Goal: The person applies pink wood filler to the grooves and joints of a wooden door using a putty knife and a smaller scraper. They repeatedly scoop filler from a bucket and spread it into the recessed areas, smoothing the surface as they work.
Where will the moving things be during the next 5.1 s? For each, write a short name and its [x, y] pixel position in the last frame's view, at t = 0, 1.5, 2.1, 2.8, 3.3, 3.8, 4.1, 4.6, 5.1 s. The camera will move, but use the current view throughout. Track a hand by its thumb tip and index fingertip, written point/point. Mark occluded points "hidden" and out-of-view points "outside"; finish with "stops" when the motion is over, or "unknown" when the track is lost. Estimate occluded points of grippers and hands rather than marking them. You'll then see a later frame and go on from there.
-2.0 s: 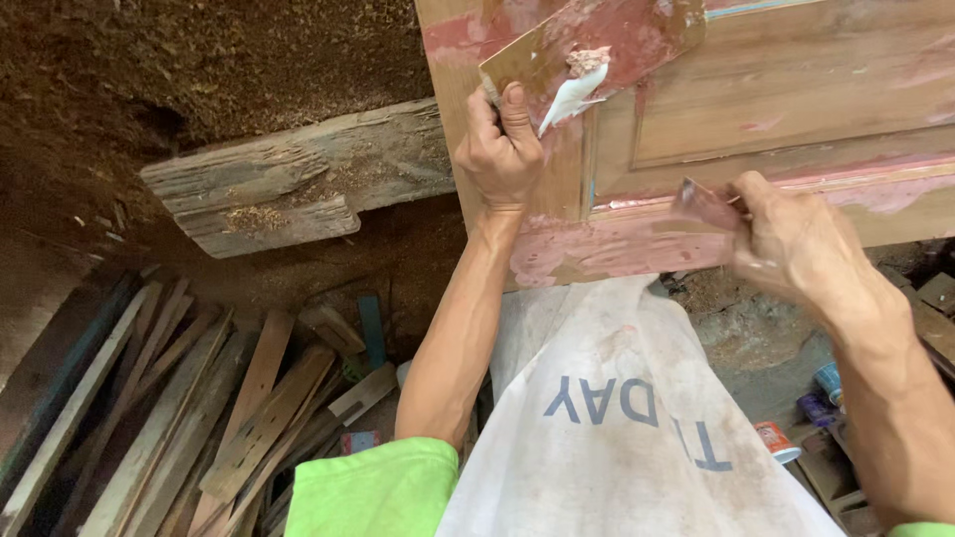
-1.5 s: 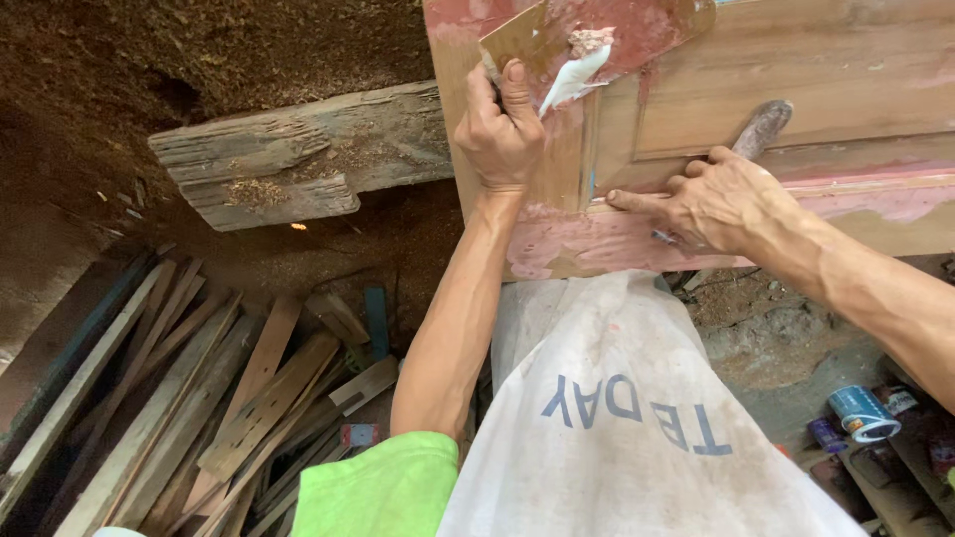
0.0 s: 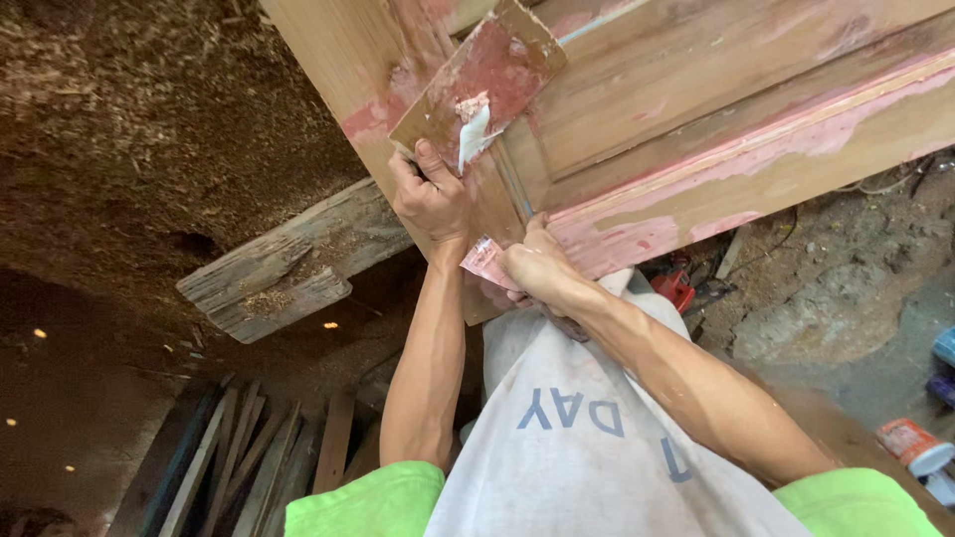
rectangular filler mixing board: [477, 87] [616, 151] [776, 26] outside outside outside outside outside outside
putty knife with pink-stained blade: [507, 274] [766, 215] [911, 116] [855, 43] outside outside outside outside outside
left hand: [425, 140]/[420, 144] [553, 194]/[556, 196] [701, 59]/[688, 64] [697, 19]/[678, 33] outside/[665, 6] outside outside outside outside
right hand: [511, 255]/[544, 220] [779, 211]/[748, 165] [901, 134]/[915, 112] [877, 63]/[845, 36] outside outside outside outside outside

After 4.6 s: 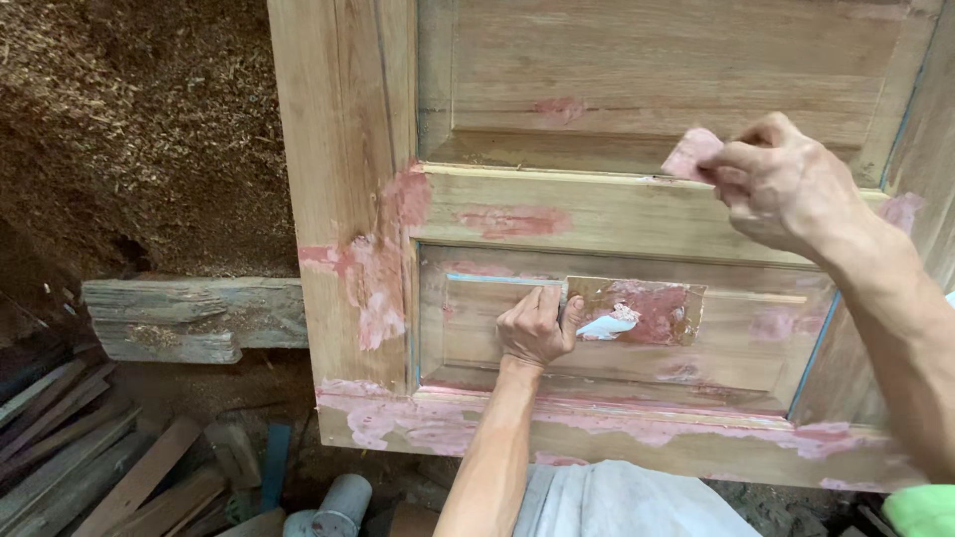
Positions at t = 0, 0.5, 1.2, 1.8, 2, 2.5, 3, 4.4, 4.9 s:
rectangular filler mixing board: [634, 312] [634, 310] [635, 312] [635, 315] [632, 314] [625, 317] [620, 308] [363, 477] [259, 378]
putty knife with pink-stained blade: [718, 167] [717, 164] [730, 165] [609, 155] [617, 149] [511, 179] [509, 232] [527, 474] [346, 295]
left hand: [579, 297]/[560, 290] [577, 296]/[558, 283] [578, 297]/[561, 290] [577, 298]/[555, 299] [576, 298]/[559, 294] [577, 295]/[566, 281] [585, 291]/[576, 272] [336, 533]/[350, 506] [224, 422]/[237, 407]
right hand: [709, 176]/[695, 159] [729, 181]/[699, 171] [741, 187]/[730, 162] [619, 175]/[589, 128] [618, 194]/[605, 120] [520, 197]/[502, 178] [520, 242]/[523, 235] [534, 488]/[515, 472] [344, 311]/[330, 285]

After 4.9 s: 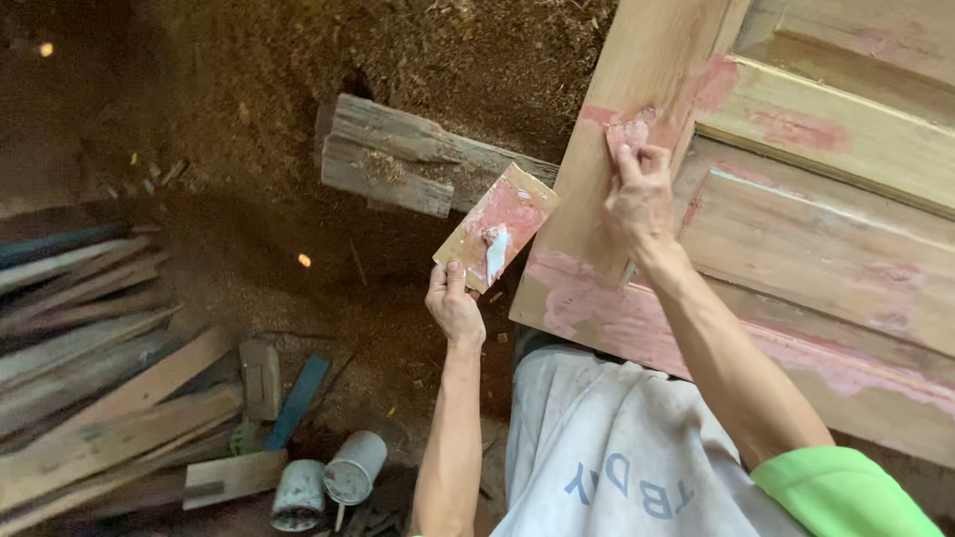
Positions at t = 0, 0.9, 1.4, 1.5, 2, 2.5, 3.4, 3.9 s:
rectangular filler mixing board: [497, 228] [494, 201] [483, 208] [480, 210] [469, 213] [480, 203] [543, 229] [505, 226]
putty knife with pink-stained blade: [631, 160] [634, 169] [625, 108] [624, 107] [622, 110] [633, 165] [568, 262] [570, 296]
left hand: [451, 262]/[460, 254] [440, 227]/[452, 222] [433, 236]/[442, 228] [430, 239]/[439, 230] [420, 241]/[429, 233] [426, 232]/[437, 224] [488, 226]/[494, 225] [444, 232]/[457, 228]
right hand: [617, 177]/[617, 148] [634, 174]/[625, 167] [629, 138]/[606, 117] [630, 124]/[603, 113] [631, 138]/[612, 114] [632, 168]/[626, 171] [581, 291]/[560, 266] [554, 313]/[557, 290]

